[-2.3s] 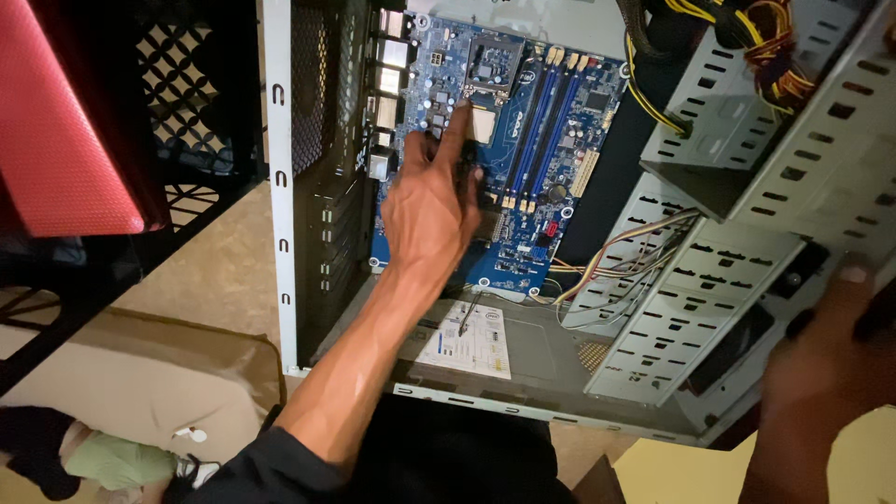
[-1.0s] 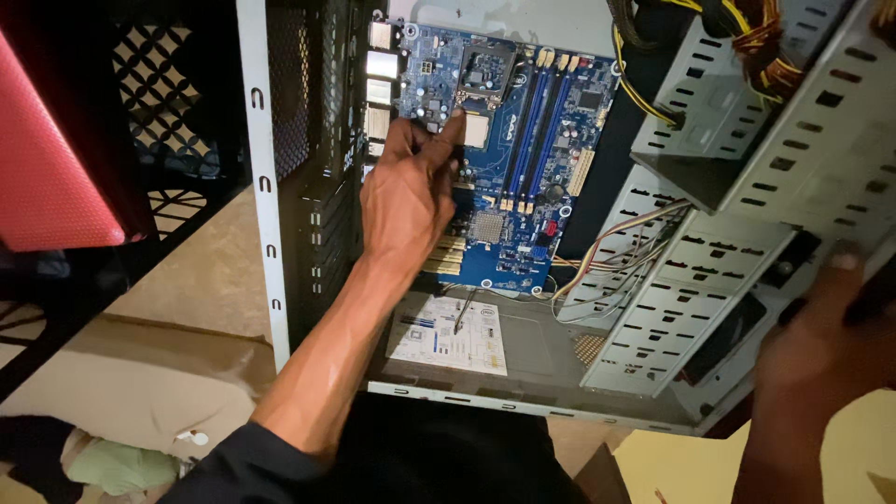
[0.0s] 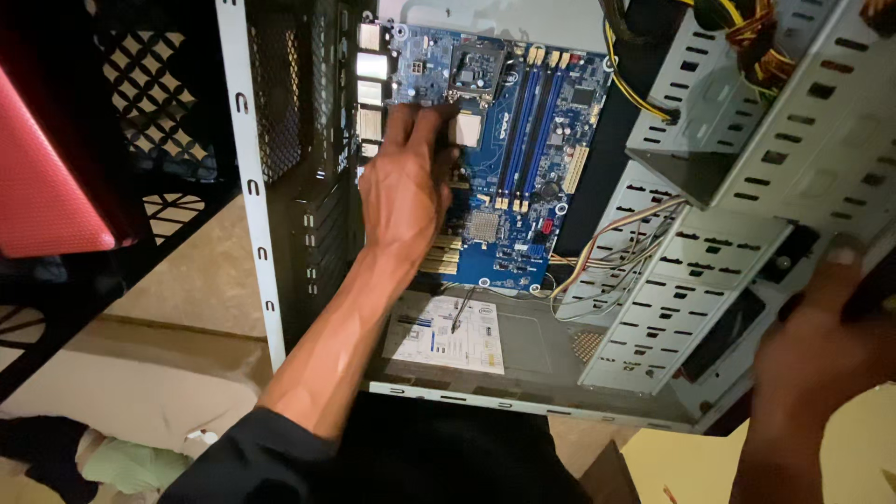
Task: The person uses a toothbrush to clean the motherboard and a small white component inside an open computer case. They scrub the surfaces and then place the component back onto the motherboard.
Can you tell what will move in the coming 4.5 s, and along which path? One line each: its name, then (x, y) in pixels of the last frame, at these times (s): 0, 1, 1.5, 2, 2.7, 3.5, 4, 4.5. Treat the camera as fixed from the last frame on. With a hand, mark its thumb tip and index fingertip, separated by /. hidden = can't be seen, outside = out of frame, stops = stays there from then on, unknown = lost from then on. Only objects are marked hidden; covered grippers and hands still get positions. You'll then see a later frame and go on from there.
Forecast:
metal CPU socket retention plate: (477, 67) (477, 67) (477, 67) (477, 67) (477, 67) (477, 67) (486, 72) (474, 130)
left hand: (422, 174)/(448, 111) (451, 146)/(449, 124) (445, 150)/(458, 114) (428, 148)/(451, 125) (429, 174)/(459, 112) (439, 174)/(464, 119) (421, 103)/(472, 44) (415, 191)/(467, 158)
right hand: (848, 252)/(844, 263) (848, 250)/(863, 257) (845, 250)/(852, 257) (843, 253)/(857, 248) (852, 256)/(858, 242) (850, 253)/(864, 249) (839, 256)/outside (846, 256)/outside

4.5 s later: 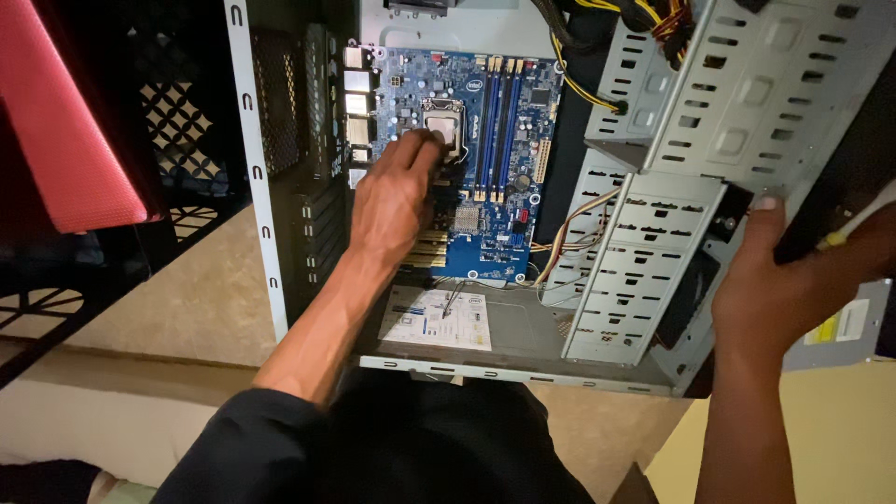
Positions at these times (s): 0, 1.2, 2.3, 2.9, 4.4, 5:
white and yellow toothbrush: (857, 221) (858, 226) (852, 223) (851, 225) (864, 226) (782, 275)
left hand: (395, 182)/(437, 148) (444, 157)/(461, 142) (437, 149)/(443, 155) (455, 141)/(459, 136) (452, 282)/(477, 246) (290, 327)/(230, 288)
right hand: (776, 207)/outside (779, 205)/outside (771, 203)/(887, 189) (772, 204)/(888, 194) (779, 212)/(882, 206) (761, 250)/(807, 254)

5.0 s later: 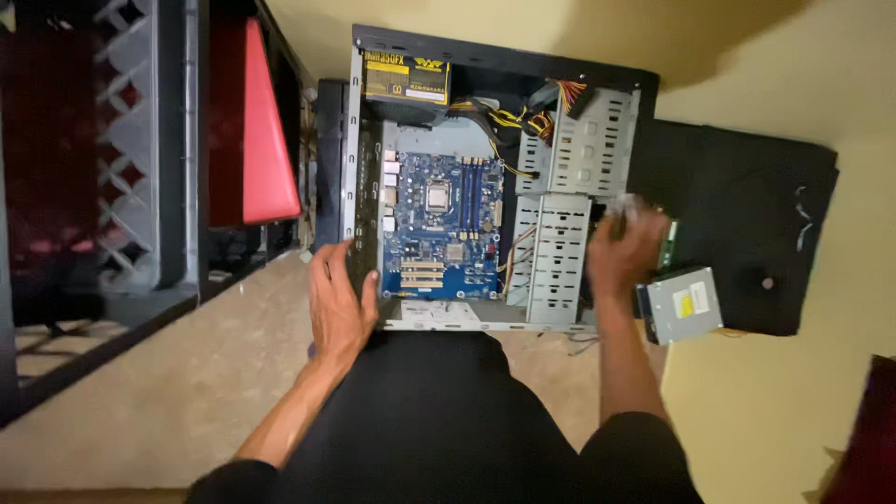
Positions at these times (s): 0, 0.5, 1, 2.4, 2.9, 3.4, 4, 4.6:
white and yellow toothbrush: (622, 221) (454, 234) (454, 232) stops
left hand: (372, 274)/(349, 240) (395, 239)/(401, 224) (401, 215)/(396, 209) (390, 211)/(391, 194) (390, 211)/(391, 198) stops
right hand: (611, 213)/(626, 207) (471, 244)/(466, 228) (470, 227)/(467, 222) (461, 235)/(463, 220) (457, 234)/(460, 218) (464, 230)/(462, 220) (468, 231)/(468, 221) (463, 236)/(465, 223)

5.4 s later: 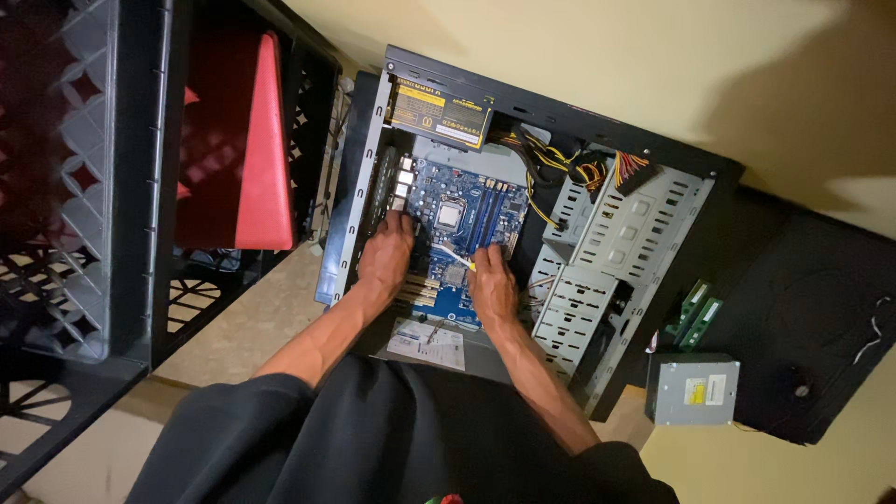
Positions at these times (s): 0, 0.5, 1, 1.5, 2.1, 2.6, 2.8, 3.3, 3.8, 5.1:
white and yellow toothbrush: (461, 259) (460, 260) (461, 261) (460, 260) (461, 258) (461, 258) (461, 258) (467, 269) (469, 341) (320, 245)
left hand: (400, 234)/(402, 227) (398, 237)/(402, 227) (398, 237)/(401, 226) (397, 236)/(400, 224) (398, 235)/(401, 227) (397, 236)/(401, 224) (396, 235)/(400, 222) (389, 237)/(398, 222) (459, 359)/(462, 342) (331, 247)/(330, 254)
right hand: (470, 272)/(475, 259) (471, 273)/(476, 262) (471, 272)/(475, 262) (469, 273)/(474, 263) (470, 270)/(474, 260) (472, 271)/(474, 266) (473, 272)/(474, 261) (483, 276)/(485, 279) (452, 361)/(463, 350) (517, 360)/(514, 353)

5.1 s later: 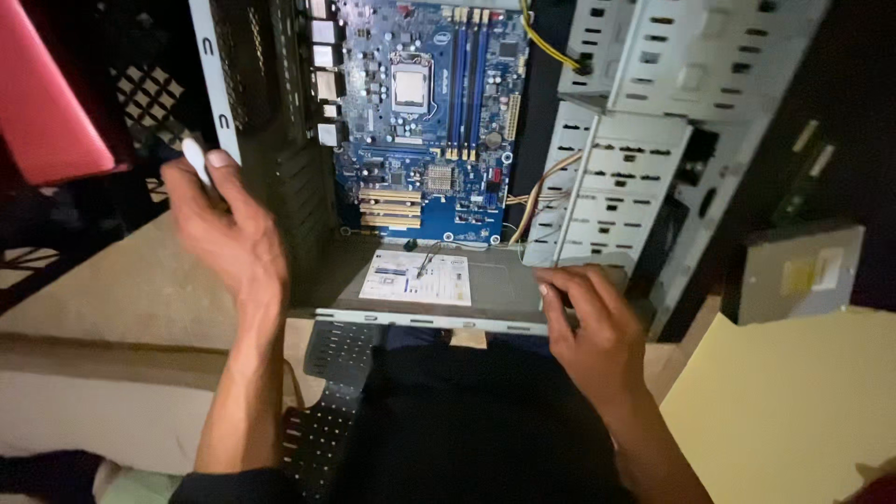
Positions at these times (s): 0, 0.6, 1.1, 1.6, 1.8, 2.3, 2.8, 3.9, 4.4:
white and yellow toothbrush: (196, 161) (190, 148) (190, 144) (191, 146) (191, 146) (192, 146) (190, 156) (512, 194) (528, 200)
bundle of thin multicolored front-panel wires: (533, 200) (533, 200) (533, 200) (533, 200) (533, 200) (533, 200) (533, 200) (533, 202) (536, 218)
left hand: (213, 160)/(223, 173) (200, 150)/(223, 190) (197, 145)/(212, 195) (199, 149)/(224, 189) (200, 149)/(225, 185) (203, 151)/(226, 186) (193, 140)/(225, 173) (509, 195)/(503, 199) (502, 182)/(488, 202)
right hand: (541, 283)/(536, 273) (537, 261)/(531, 257) (536, 261)/(531, 256) (540, 262)/(533, 257) (540, 266)/(536, 260) (538, 264)/(537, 261) (541, 269)/(535, 267) (507, 243)/(513, 239) (513, 240)/(526, 210)

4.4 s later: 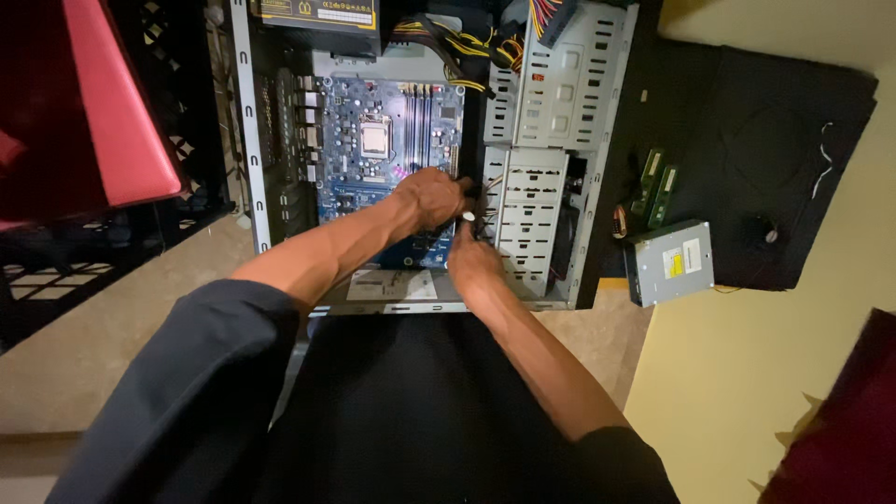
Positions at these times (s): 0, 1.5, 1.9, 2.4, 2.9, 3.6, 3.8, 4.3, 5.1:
white and yellow toothbrush: (468, 216) (467, 212) (462, 214) (456, 217) (449, 220) (328, 227) (248, 185) (255, 184) (256, 185)
bundle of thin multicolored front-panel wires: (476, 231) (473, 244) (456, 254) (432, 259) (458, 245) (399, 239) stops
left hand: (448, 205)/(439, 220) (448, 196)/(441, 210) (443, 199)/(438, 210) (447, 198)/(446, 211) (435, 206)/(439, 222) (324, 246)/(321, 216) (267, 192)/(245, 171) (277, 183)/(242, 168) (272, 181)/(243, 168)
right hand: (461, 250)/(468, 228) (462, 264)/(462, 268) (492, 270)/(474, 269) (444, 265)/(445, 266) (452, 261)/(454, 265) (392, 183)/(382, 162) (350, 149)/(341, 111) (336, 146)/(337, 100) (334, 147)/(327, 103)

